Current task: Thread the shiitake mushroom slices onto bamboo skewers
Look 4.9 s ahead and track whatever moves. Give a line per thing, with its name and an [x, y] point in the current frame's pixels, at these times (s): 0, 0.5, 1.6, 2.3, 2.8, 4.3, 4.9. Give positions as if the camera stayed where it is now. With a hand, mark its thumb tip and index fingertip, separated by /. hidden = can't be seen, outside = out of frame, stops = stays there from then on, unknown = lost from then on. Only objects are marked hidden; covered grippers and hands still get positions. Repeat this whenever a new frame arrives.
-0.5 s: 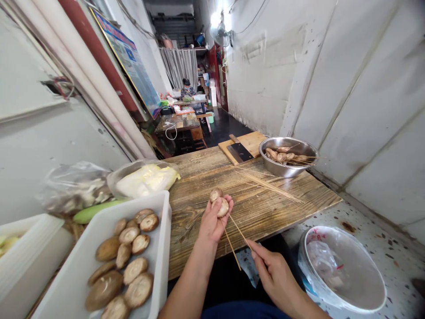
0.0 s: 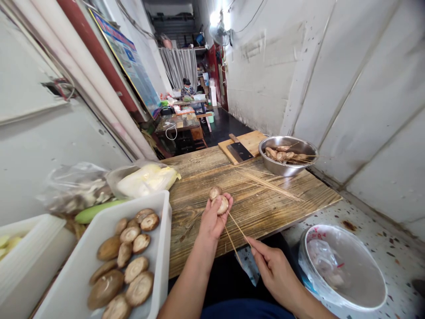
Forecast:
skewer with two shiitake mushrooms: [220, 202] [221, 201] [225, 209] [227, 211] [224, 217] [227, 222] [233, 231]
bamboo skewer: [247, 239] [248, 239] [243, 236] [245, 234] [242, 240] [246, 238] [250, 251]
left hand: [222, 198]/[219, 193] [227, 197]/[220, 190] [219, 192]/[221, 194] [216, 195]/[220, 192] [212, 192]/[220, 197] [217, 203]/[221, 203] [220, 208]/[227, 208]
right hand: [252, 249]/[240, 237] [251, 249]/[240, 240] [247, 245]/[238, 245] [247, 245]/[238, 242] [250, 253]/[239, 239] [251, 247]/[242, 245] [248, 249]/[245, 264]

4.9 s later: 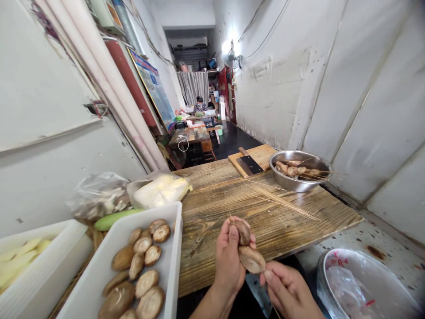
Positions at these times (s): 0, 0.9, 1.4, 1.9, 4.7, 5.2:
skewer with two shiitake mushrooms: [247, 249] [238, 228] [238, 226] [238, 229] [306, 165] [306, 165]
bamboo skewer: [266, 274] [248, 252] [251, 247] [253, 249] hidden hidden
round brown shiitake mushroom: [143, 245] [143, 245] [143, 245] [143, 245] [128, 232] [212, 177]
left hand: [235, 224]/[241, 224] [238, 217]/[241, 214] [241, 220]/[243, 219] [231, 214]/[235, 213] [141, 227]/[140, 224] [213, 177]/[216, 177]
right hand: [263, 271]/[260, 288] [245, 255]/[248, 261] [248, 244]/[245, 257] [246, 250]/[247, 262] [288, 199]/[289, 209] [270, 211]/[265, 213]

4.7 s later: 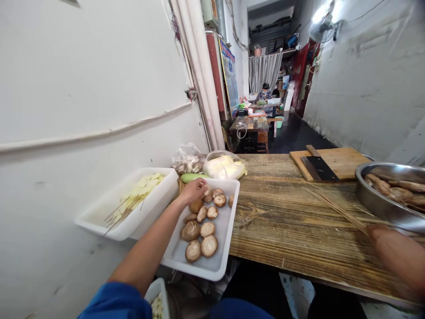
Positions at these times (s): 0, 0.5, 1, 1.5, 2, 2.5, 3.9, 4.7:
round brown shiitake mushroom: [205, 189] [285, 168] [300, 208] [286, 215] [291, 216] [291, 222] [302, 221] [296, 218]
bamboo skewer: hidden [329, 196] [314, 262] [311, 265] [310, 259] [314, 269] [324, 299] [325, 295]
left hand: [210, 189]/[209, 187] [280, 168]/[284, 170] [290, 201]/[296, 209] [278, 211]/[284, 211] [281, 212]/[287, 207] [279, 211]/[285, 211] [292, 215]/[298, 214] [290, 214]/[294, 212]
right hand: [376, 229]/[374, 242] [343, 230]/[333, 229] [318, 275]/[306, 258] [323, 281]/[305, 258] [318, 274]/[302, 254] [323, 282]/[305, 259] [311, 264]/[303, 270] [305, 252]/[299, 259]

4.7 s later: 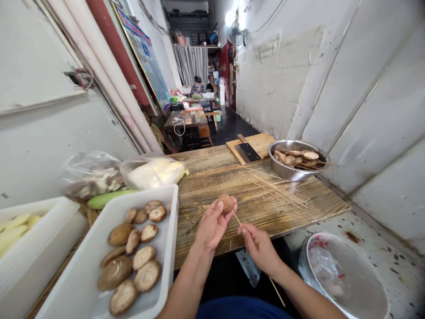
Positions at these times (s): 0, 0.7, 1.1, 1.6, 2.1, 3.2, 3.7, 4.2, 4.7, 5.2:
round brown shiitake mushroom: [226, 204] [228, 212] [232, 213] [233, 216] [237, 217] [236, 218] [230, 228] [230, 225] [261, 212] [257, 224]
bamboo skewer: [258, 255] [255, 253] [256, 252] [256, 253] [257, 250] [253, 243] [250, 252] [250, 253] [278, 249] [276, 260]
brown shiitake mushroom cap: [157, 214] [157, 214] [157, 214] [157, 214] [157, 214] [157, 214] [156, 217] [201, 198] [253, 177] [240, 190]
left hand: [225, 201]/[229, 197] [225, 203]/[229, 203] [226, 203]/[232, 202] [228, 204]/[233, 204] [233, 206]/[237, 207] [153, 223]/[156, 217] [161, 215]/[162, 214] unknown
right hand: [241, 229]/[239, 236] [244, 239]/[240, 246] [246, 228]/[243, 239] [247, 239]/[244, 250] [244, 229]/[245, 244] [244, 232]/[241, 235] [239, 238]/[237, 247] [239, 235]/[237, 245] [270, 224]/[264, 233] [266, 234]/[261, 244]

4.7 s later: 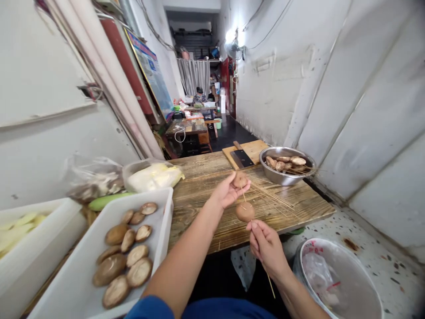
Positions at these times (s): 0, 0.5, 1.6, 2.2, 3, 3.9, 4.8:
round brown shiitake mushroom: [245, 212] [242, 223] [242, 223] [240, 212] [240, 217] [236, 215] [229, 213]
bamboo skewer: [258, 245] [257, 256] [258, 254] [252, 238] [251, 239] [248, 238] [241, 233]
brown shiitake mushroom cap: [240, 180] [228, 192] [231, 198] [232, 195] [231, 199] [229, 201] [221, 199]
left hand: [235, 174]/[242, 175] [224, 187]/[228, 185] [230, 194]/[234, 193] [229, 193]/[238, 193] [229, 201]/[239, 201] [224, 197]/[233, 196] [230, 205]/[233, 205]
right hand: [251, 222]/[247, 231] [249, 232]/[245, 243] [250, 232]/[247, 243] [246, 220]/[243, 229] [246, 227]/[244, 238] [243, 223]/[240, 233] [239, 227]/[237, 237]

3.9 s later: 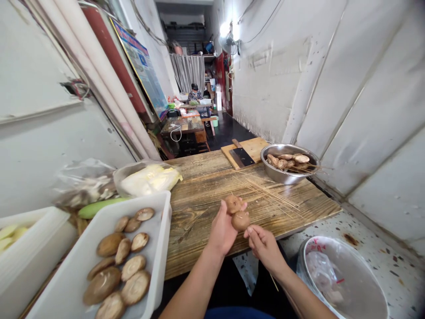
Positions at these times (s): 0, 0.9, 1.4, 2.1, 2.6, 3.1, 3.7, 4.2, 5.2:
round brown shiitake mushroom: [240, 220] [233, 217] [225, 216] [219, 216] [211, 210] [209, 210] [210, 211] [216, 216] [218, 218]
bamboo skewer: [254, 244] [246, 238] [239, 236] [236, 226] [229, 211] [226, 212] [229, 210] [235, 218] [230, 232]
brown shiitake mushroom cap: [232, 205] [223, 203] [215, 203] [207, 207] [200, 211] [198, 211] [196, 211] [200, 212] [208, 205]
bamboo skewer: hidden hidden hidden [264, 209] [230, 231] [217, 220] [231, 232] [234, 238] [233, 248]
left hand: [227, 200]/[236, 198] [234, 209]/[237, 208] [224, 208]/[227, 206] [216, 211]/[216, 208] [207, 210]/[208, 207] [207, 208]/[206, 206] [206, 209]/[206, 207] [216, 212]/[214, 210] [210, 203]/[220, 204]
right hand: [248, 228]/[245, 239] [244, 232]/[242, 243] [259, 211]/[258, 215] [271, 222]/[271, 225] [262, 255]/[258, 257] [241, 238]/[236, 239] [255, 247]/[245, 239] [242, 246]/[231, 235] [241, 256]/[231, 246]

